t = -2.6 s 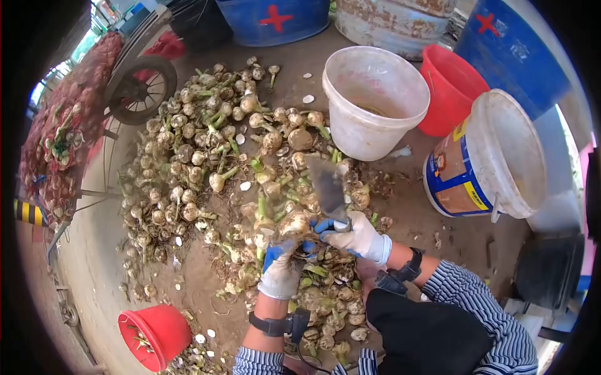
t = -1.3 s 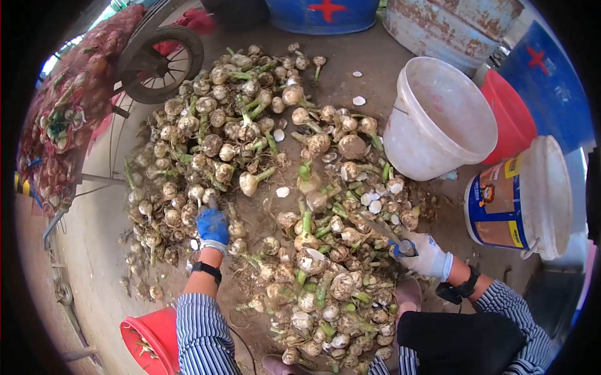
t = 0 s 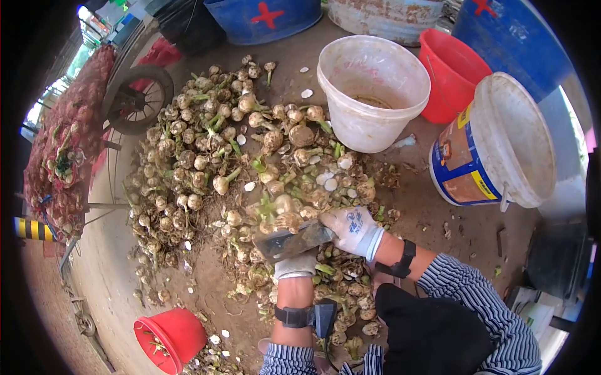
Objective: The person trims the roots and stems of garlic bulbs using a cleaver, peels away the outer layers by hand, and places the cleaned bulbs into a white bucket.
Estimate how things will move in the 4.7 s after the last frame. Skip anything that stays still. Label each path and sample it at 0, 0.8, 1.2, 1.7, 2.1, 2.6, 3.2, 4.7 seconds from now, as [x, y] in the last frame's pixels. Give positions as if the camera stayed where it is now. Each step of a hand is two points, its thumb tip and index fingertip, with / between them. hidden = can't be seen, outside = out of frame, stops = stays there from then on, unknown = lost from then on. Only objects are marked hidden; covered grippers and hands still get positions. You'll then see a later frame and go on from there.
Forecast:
metal cleaver: [293, 242] [315, 195] [327, 207] [338, 219] [305, 235] [346, 182] [333, 172] [313, 218]
garlic bulb: hidden hidden [267, 227] [303, 217] [299, 218] [312, 189] hidden hidden
garlic bulb: hidden hidden hidden hidden hidden hidden [291, 153] [291, 200]
left hand: [292, 227]/[302, 218] [239, 202]/[231, 188] [279, 238]/[272, 212] [310, 246]/[303, 221] [301, 233]/[296, 212] [278, 163]/[265, 148] [289, 162]/[290, 145] [314, 217]/[316, 208]
right hand: [334, 228]/[328, 220] [338, 212]/[345, 205] [335, 219]/[332, 210] [343, 233]/[338, 220] [343, 231]/[336, 218] [371, 199]/[372, 194] [358, 191]/[358, 183] [346, 222]/[340, 202]

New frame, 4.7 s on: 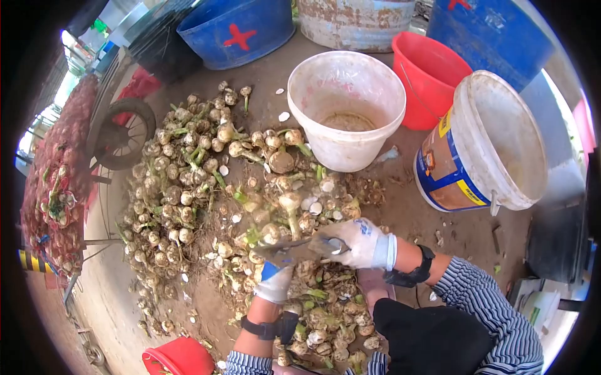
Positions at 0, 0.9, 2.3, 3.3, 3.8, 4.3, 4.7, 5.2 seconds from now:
metal cleaver: [296, 251] [329, 201] [297, 290] [341, 212] [309, 199] [304, 215] [312, 225] [351, 219]
large garlic bulb: [281, 161] [271, 206] [294, 256] [303, 256] stops
garlic bulb: hidden hidden hidden hidden [284, 191] [285, 228] [281, 241] hidden
garlic bulb: [293, 137] [293, 137] [293, 137] [293, 137] [293, 137] [293, 137] [293, 137] [287, 160]
left hand: [297, 250]/[300, 239] [263, 207]/[268, 193] [294, 275]/[279, 249] [277, 171]/[269, 160] [291, 201]/[286, 180] [297, 238]/[283, 216] [256, 235]/[275, 217] [298, 150]/[297, 138]
right hand: [329, 252]/[322, 232] [354, 219]/[357, 213] [341, 280]/[329, 267] [352, 224]/[353, 220] [339, 208]/[338, 202] [340, 224]/[334, 214] [332, 240]/[334, 232] [355, 228]/[356, 225]

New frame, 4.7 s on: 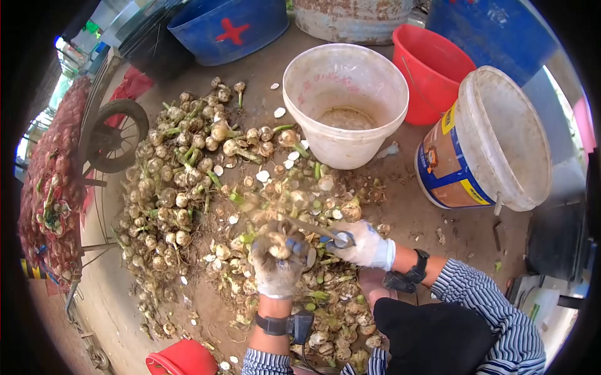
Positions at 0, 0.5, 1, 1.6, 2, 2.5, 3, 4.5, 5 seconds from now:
metal cleaver: [312, 229] [352, 232] [326, 203] [340, 189] [296, 267] [342, 220] [354, 217] [320, 263] [399, 229]
garlic bulb: [287, 138] [283, 159] [278, 187] [295, 243] [292, 259] [307, 250] hidden hidden hidden
garlic bulb: hidden hidden hidden [265, 136] [265, 136] [265, 136] [264, 138] [302, 345] [296, 318]
left hand: [254, 243]/[273, 223] [295, 148]/[294, 136] [287, 192]/[282, 176] [304, 254]/[286, 231] [298, 279]/[277, 252] [313, 254]/[299, 226] [268, 159]/[264, 143] [276, 336]/[282, 312] [277, 303]/[298, 297]
right hand: [333, 245]/[335, 235] [356, 230]/[356, 225] [351, 213]/[349, 202] [333, 241]/[324, 232] [344, 270]/[337, 261] [354, 231]/[353, 224] [365, 219]/[368, 217] [354, 303]/[354, 293] [405, 222]/[414, 215]

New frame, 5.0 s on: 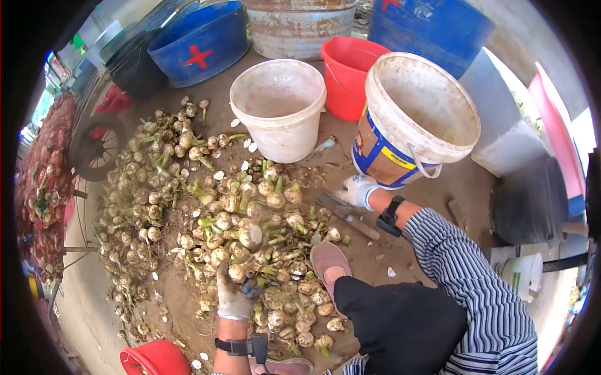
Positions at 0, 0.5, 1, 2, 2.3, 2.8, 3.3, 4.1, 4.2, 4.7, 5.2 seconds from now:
garlic bulb: [237, 273] [228, 269] [239, 246] outside outside [255, 298] [289, 304] [307, 277] [295, 291] [266, 304] [313, 284]
left hand: [223, 263]/[241, 258] [215, 276]/[228, 268] [234, 262]/[244, 250] outside outside [278, 292]/[256, 261] [292, 301]/[267, 269] [303, 290]/[288, 262] [294, 293]/[275, 268] [274, 305]/[266, 282] [300, 294]/[301, 290]
right hand: [337, 194]/[349, 191] [319, 158]/[316, 147] [316, 190]/[313, 181] unknown

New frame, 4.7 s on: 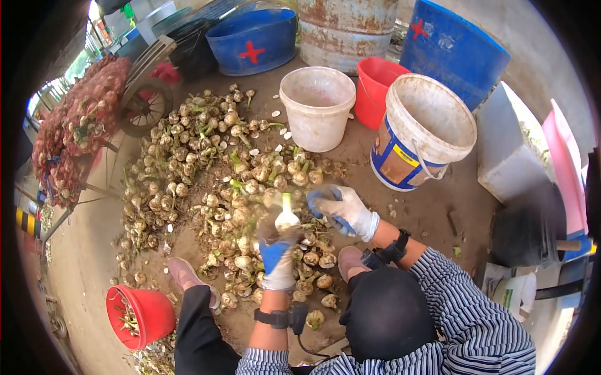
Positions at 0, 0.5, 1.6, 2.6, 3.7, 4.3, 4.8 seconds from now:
garlic bulb: [286, 220] [323, 216] hidden hidden hidden hidden hidden
garlic bulb: hidden hidden hidden [316, 228] [317, 219] [337, 221] [345, 212]
left hand: [290, 229]/[287, 214] [312, 231]/[313, 228] [317, 248]/[313, 236] [320, 231]/[315, 219] [324, 227]/[313, 214] [322, 231]/[335, 230] [321, 259]/[323, 248]
right hand: [309, 206]/[309, 208] [332, 207]/[333, 204] [331, 223]/[328, 217] [331, 223]/[328, 228] [328, 207]/[329, 208] [347, 204]/[341, 207] [360, 196]/[356, 201]

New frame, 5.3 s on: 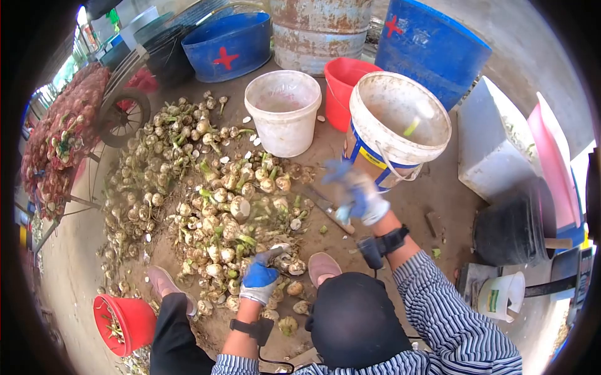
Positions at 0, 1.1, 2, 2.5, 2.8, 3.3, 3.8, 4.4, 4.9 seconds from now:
small knife with light blue handle: [344, 212] hidden hidden [325, 235] [334, 226] [350, 207] hidden hidden hidden
garlic bulb: hidden [260, 243] [283, 229] [300, 229] [308, 218] [404, 114] hidden hidden hidden
garlic bulb: hidden hidden hidden hidden hidden hidden [255, 242] [277, 246] [279, 235]
left hand: [284, 266]/[281, 253] [262, 255]/[254, 232] [264, 223]/[293, 224] [295, 228]/[295, 224] [302, 257]/[299, 249] [245, 240]/[245, 230] [249, 235]/[247, 234] [287, 254]/[273, 229] [262, 227]/[285, 225]
right hand: [345, 179]/[333, 169] [270, 234]/[273, 240] [297, 218]/[297, 222] [308, 217]/[303, 220] [313, 201]/[313, 199] [359, 157]/[344, 166] [283, 229]/[281, 236] [288, 233]/[285, 234] [293, 222]/[294, 229]

